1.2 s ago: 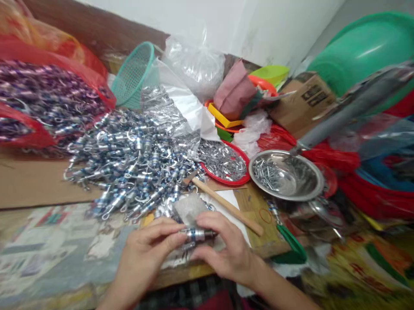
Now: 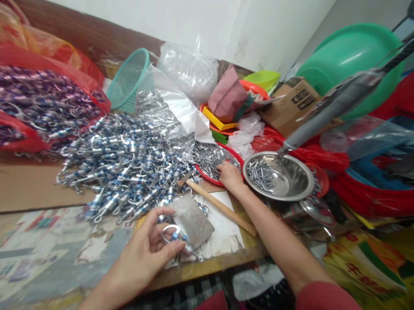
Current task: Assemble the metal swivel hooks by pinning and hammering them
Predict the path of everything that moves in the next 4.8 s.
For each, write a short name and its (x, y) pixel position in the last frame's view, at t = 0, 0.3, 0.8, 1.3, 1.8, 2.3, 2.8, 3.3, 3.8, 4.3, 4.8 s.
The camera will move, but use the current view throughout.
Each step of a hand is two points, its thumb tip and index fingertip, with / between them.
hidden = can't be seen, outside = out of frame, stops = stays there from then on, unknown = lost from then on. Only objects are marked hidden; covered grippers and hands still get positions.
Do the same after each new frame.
wooden-handled hammer: (217, 204) (217, 204) (217, 204) (217, 204) (220, 201) (242, 257) (236, 213) (231, 217) stops
silver and blue swivel hook: (182, 242) (178, 241) (179, 242) (177, 246) (179, 245) (180, 248) (71, 263) outside outside hidden hidden
silver and blue swivel hook: hidden hidden hidden hidden hidden hidden hidden hidden (100, 200) (178, 229) (188, 232)
left hand: (186, 239)/(175, 216) (177, 239)/(168, 214) (180, 244)/(169, 217) (180, 244)/(170, 217) (179, 243)/(169, 216) (179, 240)/(167, 214) unknown
right hand: (221, 172)/(216, 172) (224, 173)/(219, 168) (206, 190)/(206, 193) (178, 230)/(176, 228) (215, 215)/(215, 201) (247, 267)/(224, 245) (231, 215)/(227, 200) (214, 173)/(215, 168) (223, 169)/(222, 166) (192, 222)/(183, 221) (187, 241)/(187, 220)

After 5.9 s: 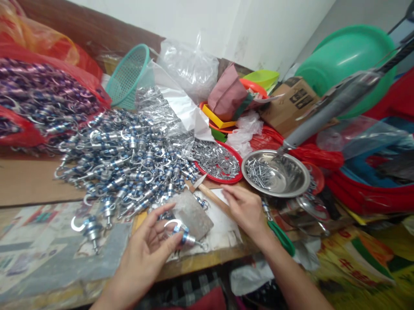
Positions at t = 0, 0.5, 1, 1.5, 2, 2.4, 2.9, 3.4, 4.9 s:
wooden-handled hammer: (228, 211) (228, 211) (228, 211) (228, 211) (228, 211) (228, 214) (247, 231) (240, 242) (230, 215)
left hand: (183, 230)/(176, 208) (183, 231)/(173, 209) (182, 233)/(169, 212) (181, 234)/(169, 213) (181, 236)/(170, 212) (181, 237)/(170, 212) (180, 235)/(170, 211) (182, 235)/(176, 214) (177, 241)/(185, 238)
right hand: (224, 195)/(216, 191) (233, 190)/(229, 184) (234, 191)/(229, 193) (222, 201)/(217, 201) (185, 229)/(178, 232) (209, 205)/(201, 198) (242, 243)/(231, 219) (232, 241)/(222, 218) (191, 246)/(190, 228)

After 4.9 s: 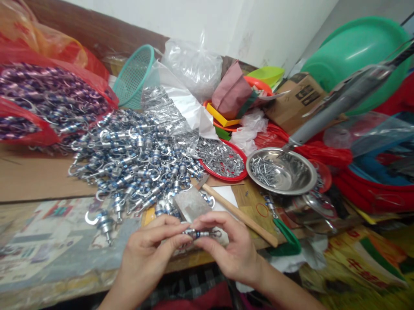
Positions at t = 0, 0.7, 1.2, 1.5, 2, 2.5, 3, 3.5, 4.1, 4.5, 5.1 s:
wooden-handled hammer: (235, 211) (235, 211) (235, 211) (235, 211) (235, 211) (235, 211) (234, 205) (248, 242) (224, 197) stops
silver and blue swivel hook: (196, 233) (189, 236) (190, 235) (190, 235) (189, 236) (190, 236) (190, 233) (189, 235) (192, 224) (190, 225) (187, 222)
left hand: (185, 234)/(193, 231) (192, 244)/(186, 216) (190, 227)/(183, 200) (189, 228)/(182, 199) (188, 229)/(183, 200) (189, 229)/(183, 199) (188, 229)/(183, 199) (189, 229)/(183, 198) (186, 223)/(188, 223) (186, 225)/(190, 222) (186, 225)/(190, 214)
right hand: (198, 239)/(198, 221) (196, 247)/(188, 238) (227, 171)/(223, 162) (219, 175)/(215, 174) (199, 228)/(187, 230) (184, 222)/(176, 220) (224, 211)/(225, 199) (235, 250)/(219, 224) (222, 168)/(219, 167) (230, 165)/(227, 166) (195, 222)/(190, 220)

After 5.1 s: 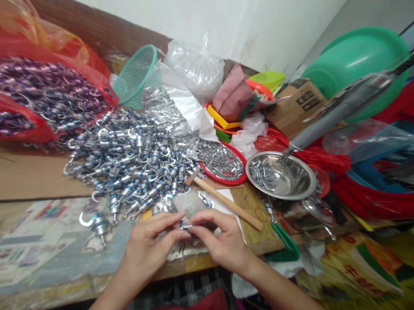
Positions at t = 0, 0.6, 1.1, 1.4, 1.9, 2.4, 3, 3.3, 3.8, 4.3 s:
wooden-handled hammer: (224, 201) (224, 201) (224, 201) (224, 201) (224, 201) (224, 201) (224, 201) (224, 201) (224, 201) (235, 206)
silver and blue swivel hook: (186, 226) (187, 231) (188, 239) (190, 241) (184, 236) stops
left hand: (184, 229)/(189, 217) (185, 227)/(188, 232) (183, 236)/(187, 241) (184, 237)/(190, 241) (188, 241)/(180, 213) (186, 234)/(178, 205) stops
right hand: (193, 226)/(189, 224) (203, 240)/(189, 238) (205, 248)/(189, 249) (207, 258)/(190, 251) (205, 217)/(198, 215) (230, 173)/(225, 171) (203, 197)/(201, 201) (182, 222)/(181, 227) (189, 213)/(181, 216) (230, 213)/(223, 198)

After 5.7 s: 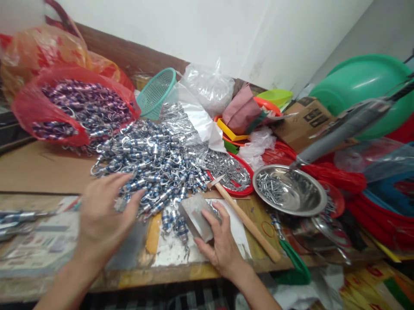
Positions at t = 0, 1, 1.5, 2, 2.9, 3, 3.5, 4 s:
silver and blue swivel hook: hidden (207, 219) (196, 212) (199, 224) (199, 228) (200, 231) (197, 238) (198, 235)
right hand: (197, 240)/(202, 213) (218, 208)/(212, 203) (227, 174)/(228, 173) (228, 182)/(226, 181) (205, 243)/(201, 234) (210, 246)/(198, 242) (211, 262)/(198, 255) (200, 249)/(195, 245)

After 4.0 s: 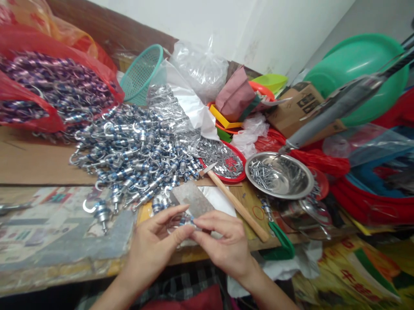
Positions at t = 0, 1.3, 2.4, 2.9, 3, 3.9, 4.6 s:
silver and blue swivel hook: (188, 221) (183, 218) (183, 233) (185, 236) (183, 242) (188, 224) (187, 223)
small silver latch piece: hidden (193, 198) (196, 197) (196, 197) (196, 197) (196, 190) hidden
left hand: (191, 222)/(187, 207) (187, 221)/(179, 190) (177, 231)/(175, 199) (180, 222)/(177, 189) (184, 224)/(179, 189) (189, 215)/(168, 189) (185, 215)/(171, 186)
right hand: (190, 234)/(185, 230) (199, 200)/(193, 198) (194, 234)/(194, 233) (194, 237)/(198, 233) (192, 238)/(198, 229) (198, 190)/(191, 190) (193, 214)/(180, 213)

